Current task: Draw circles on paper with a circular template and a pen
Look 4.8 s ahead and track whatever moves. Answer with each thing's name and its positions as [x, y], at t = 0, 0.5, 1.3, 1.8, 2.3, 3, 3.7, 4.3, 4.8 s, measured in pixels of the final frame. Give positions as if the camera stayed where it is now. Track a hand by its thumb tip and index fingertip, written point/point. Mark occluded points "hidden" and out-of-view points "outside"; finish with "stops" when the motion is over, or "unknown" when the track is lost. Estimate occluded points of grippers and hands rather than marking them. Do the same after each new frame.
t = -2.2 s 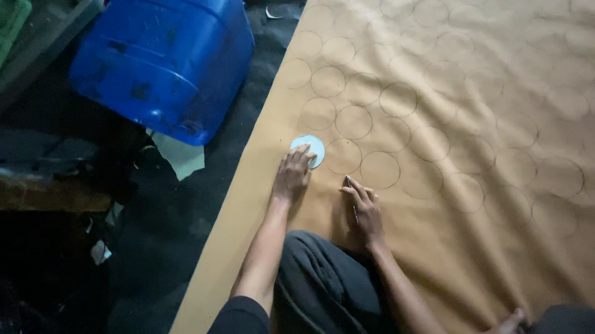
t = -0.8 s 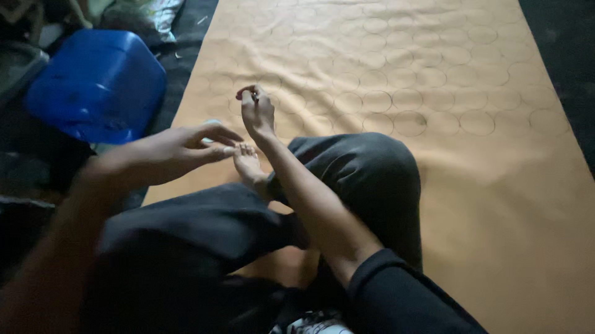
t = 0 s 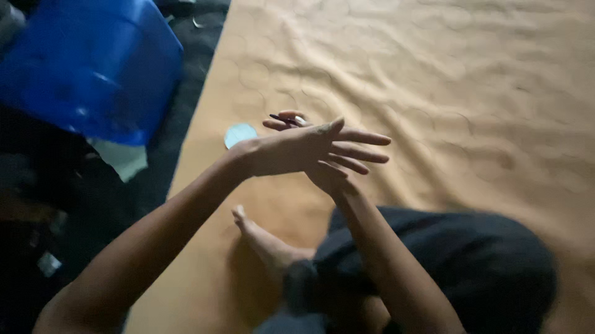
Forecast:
light blue circular template: [241, 137] [241, 137] [241, 142] [249, 136] stops
black pen: [287, 121] [309, 139] [310, 192] [282, 168] [284, 167] [283, 165] [285, 167] [281, 147] [284, 146]
left hand: [304, 133]/[280, 123] [269, 175]/[299, 166] [256, 164]/[260, 153] [258, 149]/[259, 137] [256, 148]/[257, 138] [260, 148]/[260, 133] [259, 151]/[259, 138] stops
right hand: [318, 166]/[359, 164] [325, 141]/[325, 138] [294, 185]/[289, 181] [284, 179]/[271, 160] [280, 181]/[275, 162] [275, 178]/[273, 159] [279, 180]/[276, 161] [279, 145]/[272, 137] [273, 146]/[272, 148]

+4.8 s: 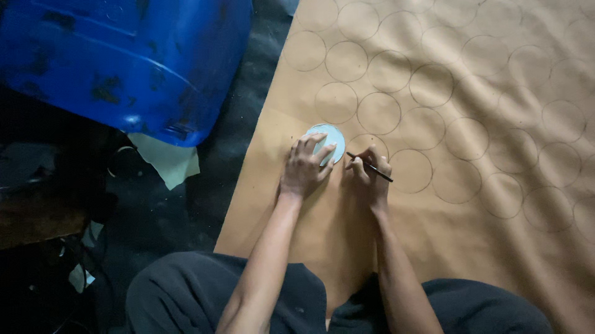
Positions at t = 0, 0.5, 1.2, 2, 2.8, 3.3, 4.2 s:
black pen: [370, 167] [367, 160] [350, 126] [349, 175] [364, 146] [356, 124] [340, 111]
left hand: [334, 165]/[335, 152] [334, 164]/[334, 152] [334, 163]/[331, 154] [334, 162]/[333, 152] [337, 159]/[336, 156] [332, 158]/[335, 146] [342, 145]/[332, 137]
right hand: [355, 166]/[354, 168] [365, 181]/[361, 182] [334, 130]/[337, 134] [337, 171]/[337, 174] [354, 146]/[354, 153] [343, 125]/[344, 130] [330, 120]/[333, 124]

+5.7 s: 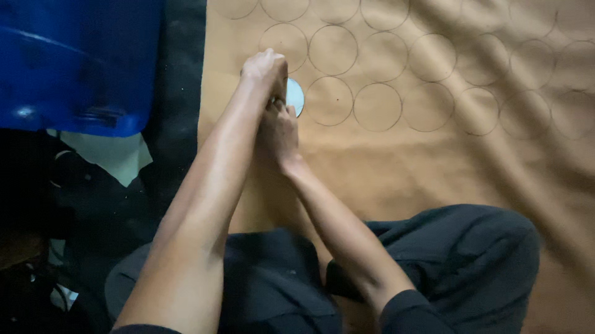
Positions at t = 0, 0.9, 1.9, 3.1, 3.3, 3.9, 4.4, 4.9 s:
light blue circular template: [285, 98] [256, 106] [232, 45] [236, 52] [236, 52] [233, 42] stops
left hand: [277, 105]/[283, 87] [273, 137]/[275, 117] [238, 56]/[244, 39] [244, 81]/[247, 57] [261, 79]/[255, 53] [253, 63]/[249, 47] [253, 63]/[250, 49] [249, 67]/[247, 47]
right hand: [259, 121]/[259, 118] [341, 159]/[323, 139] [334, 163]/[325, 139] [331, 162]/[323, 138] [330, 163]/[324, 139] [330, 164]/[324, 138] [331, 164]/[324, 138] [336, 145]/[333, 128]

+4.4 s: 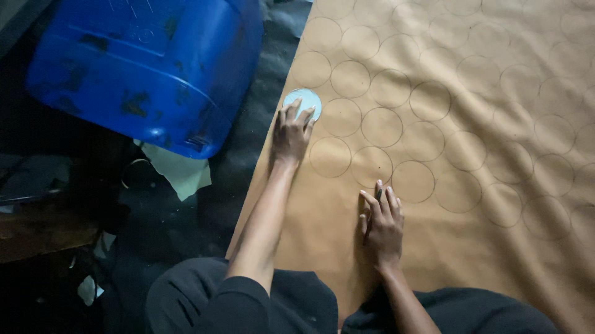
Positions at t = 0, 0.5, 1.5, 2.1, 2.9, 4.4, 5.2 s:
black pen: [374, 208] [385, 201] [350, 114] [347, 114] [335, 88] [322, 121] [342, 90]
left hand: [314, 125]/[315, 114] [310, 127]/[313, 112] [311, 124]/[314, 113] [313, 123]/[314, 114] [313, 122]/[314, 114] [310, 108]/[308, 103] [310, 119]/[312, 105]
right hand: [363, 222]/[363, 199] [374, 208]/[373, 192] [337, 115]/[338, 113] [336, 115]/[335, 116] [327, 92]/[326, 95] [311, 127]/[315, 123] [327, 100]/[332, 102]

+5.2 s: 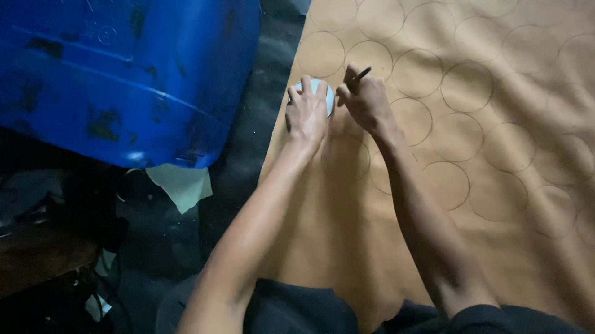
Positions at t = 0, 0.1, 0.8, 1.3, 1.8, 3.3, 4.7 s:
light blue circular template: [313, 98] [311, 98] [305, 102] [308, 100] [312, 99] [312, 99] [297, 147]
black pen: [356, 80] [350, 72] [292, 71] [283, 93] [319, 64] [328, 167] [391, 210]
left hand: [319, 114]/[321, 98] [321, 115]/[325, 102] [321, 110]/[326, 95] [323, 119]/[325, 118] [323, 104]/[317, 100] [315, 124]/[313, 100] [309, 164]/[312, 149]
right hand: [338, 93]/[345, 95] [338, 85]/[342, 86] [291, 87]/[292, 88] [273, 95]/[292, 107] [320, 74]/[322, 70] [328, 176]/[319, 172] [382, 224]/[381, 220]

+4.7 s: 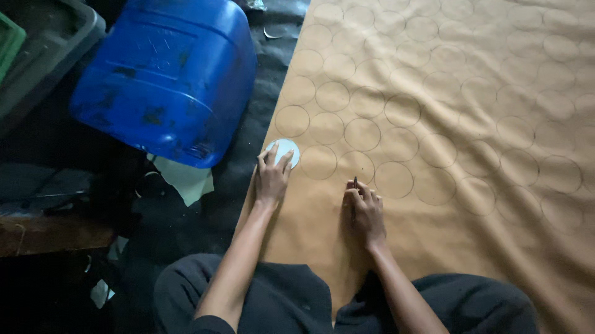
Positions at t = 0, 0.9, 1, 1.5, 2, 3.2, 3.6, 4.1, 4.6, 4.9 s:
black pen: [354, 197] [355, 202] [355, 202] [354, 202] [333, 163] [321, 160] [318, 153] [303, 133] [314, 162] [304, 170]
right hand: [349, 209]/[347, 205] [348, 212]/[347, 206] [347, 212]/[347, 205] [346, 208]/[346, 198] [329, 158]/[320, 151] [313, 160]/[312, 165] [310, 153]/[309, 160] [294, 138]/[295, 143] [307, 164]/[311, 167] [293, 171]/[296, 174]

